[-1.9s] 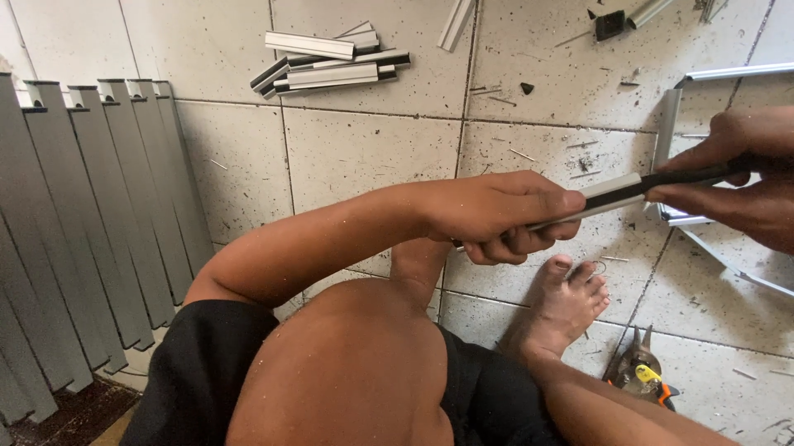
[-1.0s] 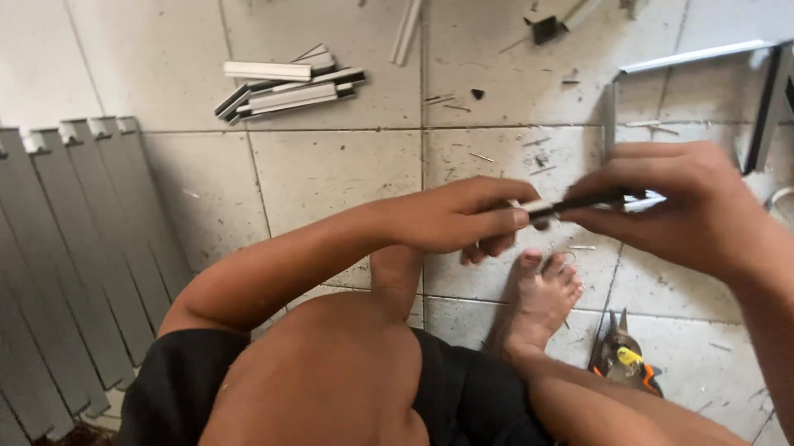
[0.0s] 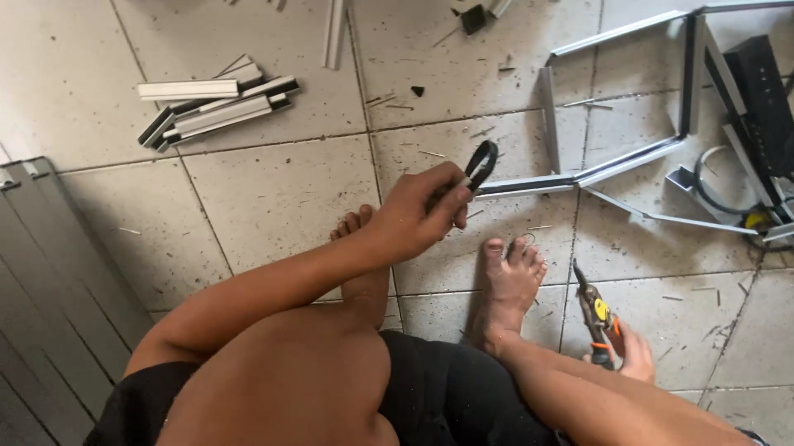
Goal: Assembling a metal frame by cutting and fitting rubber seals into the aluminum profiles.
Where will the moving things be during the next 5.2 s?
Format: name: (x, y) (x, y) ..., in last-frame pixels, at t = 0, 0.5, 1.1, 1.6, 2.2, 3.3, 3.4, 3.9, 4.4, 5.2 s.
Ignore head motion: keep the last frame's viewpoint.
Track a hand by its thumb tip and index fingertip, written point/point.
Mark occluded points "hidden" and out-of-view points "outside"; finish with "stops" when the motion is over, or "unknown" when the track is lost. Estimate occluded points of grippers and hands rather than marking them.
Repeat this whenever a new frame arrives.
tin snips with orange and black handles: (598, 316) (545, 238) (538, 235) (539, 240) (564, 260) (588, 287) stops
short aluminum profile with black seal: (459, 188) (467, 199) (469, 200) (472, 210) (457, 202) (316, 149) stops
short aluminum profile with black seal: (526, 186) (526, 186) (526, 186) (526, 186) (526, 186) (551, 204) (574, 213) (582, 222) (548, 214) (480, 233)
short aluminum profile with black seal: (629, 160) (629, 160) (629, 160) (629, 160) (629, 160) (620, 163) (612, 163) (624, 160) (609, 153) (606, 146)
long black rubber seal strung with profiles: (484, 161) (485, 167) (480, 168) (475, 177) (582, 185) (571, 183) (565, 201) (700, 118) (683, 116) (603, 153)
left hand: (463, 193)/(465, 202) (468, 206)/(470, 211) (468, 213)/(469, 218) (470, 221)/(473, 224) (446, 210)/(462, 183) (450, 175)/(459, 146) (511, 206)/(523, 166) (534, 218)/(534, 226) (524, 207)/(516, 230) (522, 203)/(520, 214)
right hand: (515, 290)/(538, 260) (554, 278)/(566, 224) (558, 265)/(569, 227) (548, 271)/(566, 228) (565, 291)/(584, 263) (603, 159)/(594, 162) (599, 166)/(588, 162) (597, 168)/(583, 155) (551, 197)/(576, 156) (564, 190)/(596, 144)

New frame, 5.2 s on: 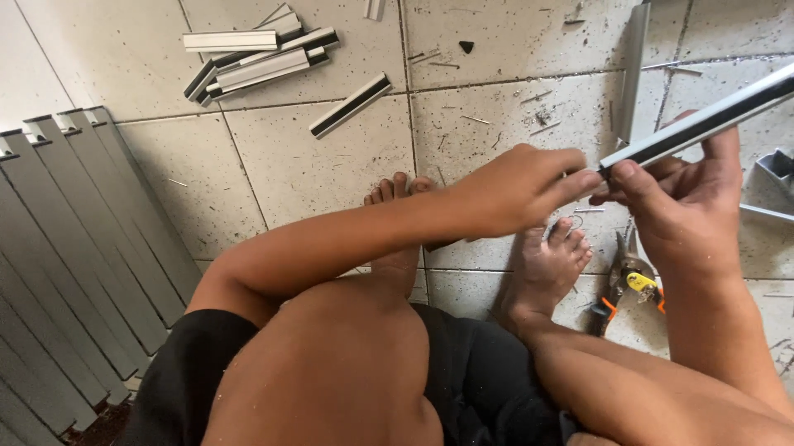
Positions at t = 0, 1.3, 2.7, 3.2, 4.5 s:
short aluminum profile with black seal: (546, 198) (571, 203) (593, 179) (585, 124) (551, 125)
short aluminum profile with black seal: (701, 121) (714, 107) (766, 17) (651, 4) hidden
long black rubber seal strung with profiles: (701, 126) (665, 144) (671, 103) (619, 57) (601, 58)
left hand: (582, 183)/(577, 196) (494, 253)/(526, 218) (562, 184)/(547, 213) (563, 128)/(555, 162) (548, 125)/(539, 171)
right hand: (632, 174)/(682, 123) (641, 164)/(686, 114) (711, 58)/outside (594, 94)/(597, 71) (569, 89)/(587, 83)

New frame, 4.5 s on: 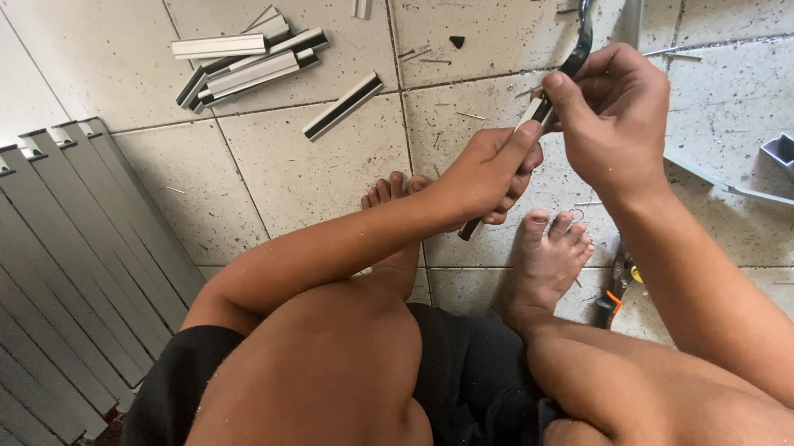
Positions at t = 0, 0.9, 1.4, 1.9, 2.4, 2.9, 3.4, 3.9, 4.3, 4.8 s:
tin snips with orange and black handles: (623, 275) (623, 275) (623, 275) (623, 275) (603, 254) (500, 159) (489, 163) (503, 174) (505, 181) (542, 166)
short aluminum profile with black seal: (521, 134) (523, 132) (525, 127) (523, 149) (476, 147) (414, 147) (405, 147) (410, 156) (416, 163) (420, 157)
long black rubber seal strung with profiles: (576, 56) (574, 46) (580, 54) (573, 90) (536, 67) (474, 59) (469, 66) (463, 73) (470, 78) (474, 73)
left hand: (531, 122)/(525, 169) (534, 118)/(519, 175) (528, 130)/(542, 137) (517, 147)/(533, 159) (481, 155)/(496, 161) (422, 152)/(433, 152) (414, 151)/(424, 164) (414, 162)/(426, 175) (419, 174)/(429, 187) (420, 164)/(433, 127)
right hand: (552, 83)/(571, 76) (550, 66)/(572, 69) (563, 80)/(577, 74) (534, 226)/(564, 223) (611, 313)/(633, 261) (544, 219)/(562, 153) (533, 220)/(549, 158) (558, 212)/(563, 179) (553, 226)/(554, 184) (559, 227)/(570, 173)

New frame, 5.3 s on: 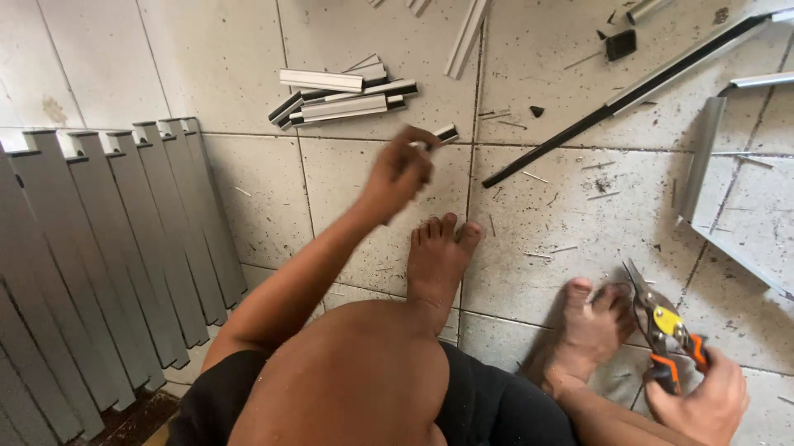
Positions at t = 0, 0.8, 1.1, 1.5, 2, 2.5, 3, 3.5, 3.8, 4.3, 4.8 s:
tin snips with orange and black handles: (663, 327) (764, 390) stops
short aluminum profile with black seal: (413, 151) (362, 131) stops
short aluminum profile with black seal: (682, 66) (682, 66) (669, 110) (649, 165) (630, 179) (650, 187) (644, 217) (651, 220) (635, 213) (629, 174) (697, 131)
long black rubber seal strung with profiles: (552, 144) (552, 144) outside outside outside outside outside outside outside (726, 108) outside
left hand: (425, 158)/(436, 141) (620, 135)/(638, 91) (610, 134)/(610, 115) (580, 198)/(580, 192) (596, 229)/(591, 240) (630, 222)/(640, 183) (650, 213)/(656, 224) (643, 215)/(627, 246) (637, 211)/(618, 239) (636, 164)/(642, 190) (710, 95)/(727, 124)
right hand: (662, 374)/(705, 347) (701, 213)/(719, 200) (722, 196)/(724, 180) (736, 130)/(725, 132) (666, 136)/(711, 132) (704, 149)/(755, 141) (688, 195)/(694, 176) (714, 181)/(730, 173) (754, 141)/(772, 137) (633, 211)/(626, 203) (627, 274)/(604, 297)

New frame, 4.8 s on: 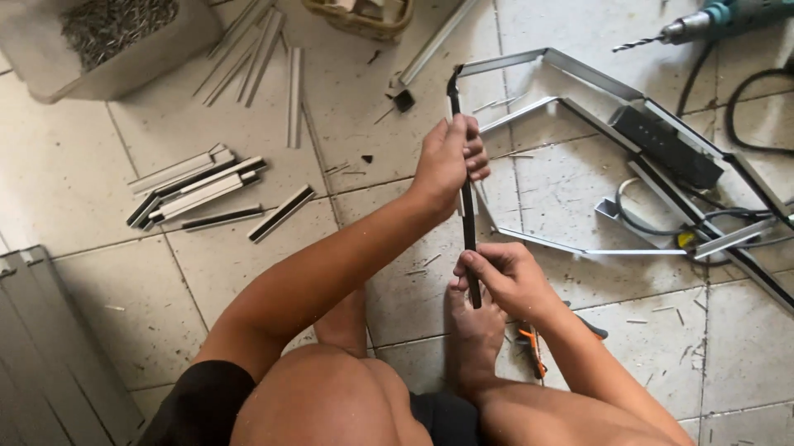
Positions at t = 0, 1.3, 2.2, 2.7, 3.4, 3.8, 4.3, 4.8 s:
short aluminum profile with black seal: (458, 139) (495, 151) (454, 188) (455, 204) stops
long black rubber seal strung with profiles: (455, 84) (503, 108) (510, 136) (491, 148) (486, 155) (480, 152) (481, 145) (481, 141)
left hand: (458, 115)/(475, 130) (496, 122)/(505, 149) (457, 189)/(460, 212) (463, 200)/(455, 227) (462, 205)/(458, 231) stops
right hand: (465, 253)/(458, 278) (474, 294)/(473, 298) (474, 166)/(471, 174) (516, 115)/(513, 117) (489, 146)/(480, 146) (470, 184)/(472, 185) (470, 168)/(476, 170) (473, 162)/(478, 160)

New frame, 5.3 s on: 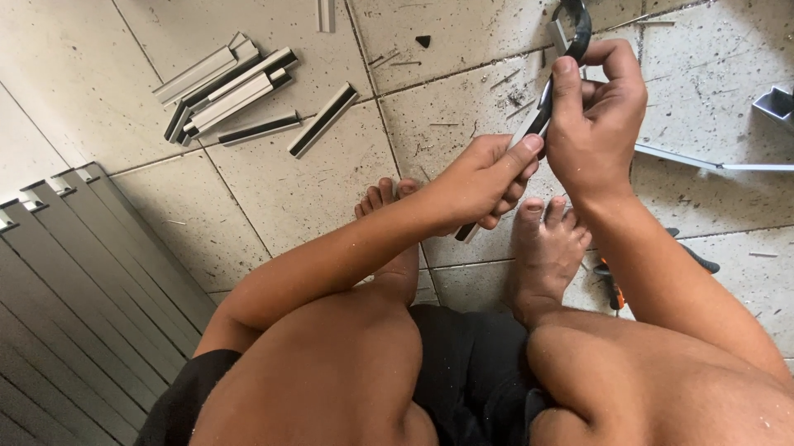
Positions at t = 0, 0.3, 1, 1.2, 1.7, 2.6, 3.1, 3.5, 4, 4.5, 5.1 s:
tin snips with orange and black handles: (610, 274) (610, 274) (610, 274) (610, 243) (558, 183) (559, 192) (568, 194) (567, 200) (563, 204) (607, 213) (635, 241)
short aluminum profile with black seal: (522, 139) (523, 139) (483, 143) (479, 144) (477, 151) (482, 162) (487, 165) (487, 165) (492, 173) (409, 140) (269, 84)
long black rubber seal strung with profiles: (579, 37) (579, 37) (536, 53) (531, 53) (537, 59) (532, 64) (529, 71) (526, 72) (530, 83) (547, 59) (547, 59)
left hand: (536, 139)/(526, 178) (534, 138)/(525, 177) (492, 143)/(506, 139) (488, 142)/(498, 159) (484, 157)/(487, 176) (488, 167)/(489, 186) (488, 170)/(491, 191) (489, 171)/(488, 192) (495, 180)/(493, 199) (422, 155)/(431, 121) (269, 92)/(278, 69)
right hand: (560, 67)/(569, 61) (560, 66)/(570, 62) (592, 298)/(670, 247) (614, 295)/(654, 247) (583, 240)/(593, 185) (589, 234)/(599, 201) (583, 237)/(601, 189) (592, 246)/(600, 193) (582, 247)/(591, 208) (621, 253)/(649, 215) (707, 195)/(732, 171)

